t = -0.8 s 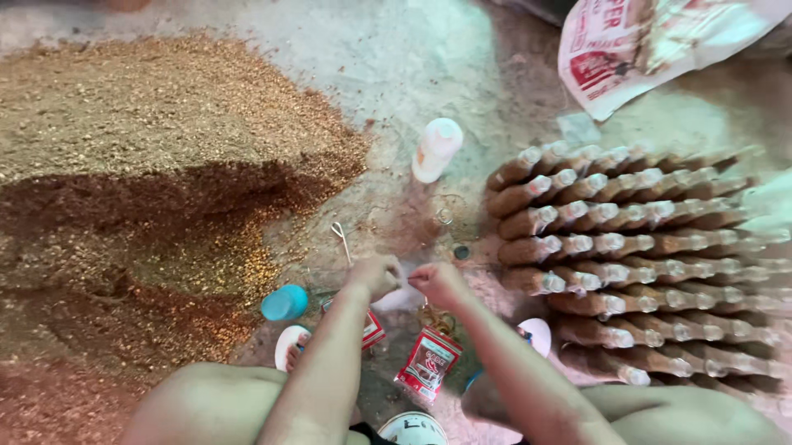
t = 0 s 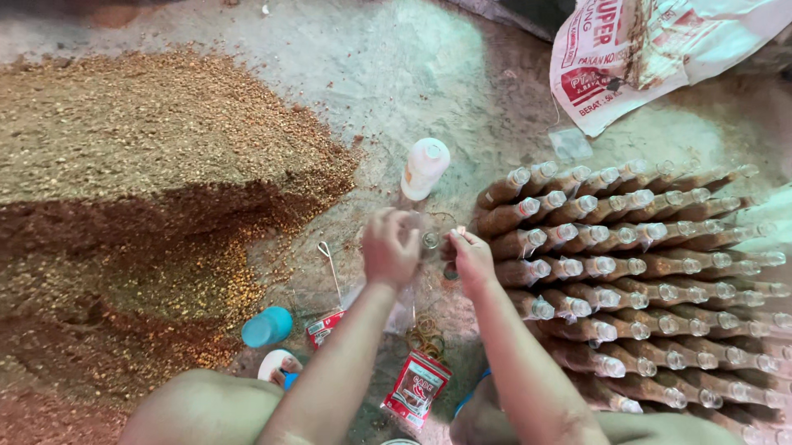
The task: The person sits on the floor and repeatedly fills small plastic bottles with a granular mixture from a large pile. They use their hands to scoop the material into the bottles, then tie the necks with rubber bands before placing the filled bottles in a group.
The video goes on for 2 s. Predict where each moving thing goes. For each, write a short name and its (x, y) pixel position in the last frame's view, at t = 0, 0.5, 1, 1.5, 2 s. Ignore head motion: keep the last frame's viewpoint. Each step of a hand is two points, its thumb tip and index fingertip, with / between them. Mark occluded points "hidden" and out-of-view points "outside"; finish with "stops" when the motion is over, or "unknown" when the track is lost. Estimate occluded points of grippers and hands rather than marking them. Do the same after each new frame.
small clear plastic sheet: (457, 234) (441, 253) (438, 261) (435, 251) (420, 232)
left hand: (416, 233)/(410, 219) (446, 247)/(442, 242) (446, 253)/(442, 248) (461, 252)/(439, 250) (435, 235)/(429, 240)
right hand: (450, 232)/(443, 237) (444, 247)/(438, 242) (440, 256)/(432, 256) (450, 256)/(444, 259) (427, 328)/(431, 330)

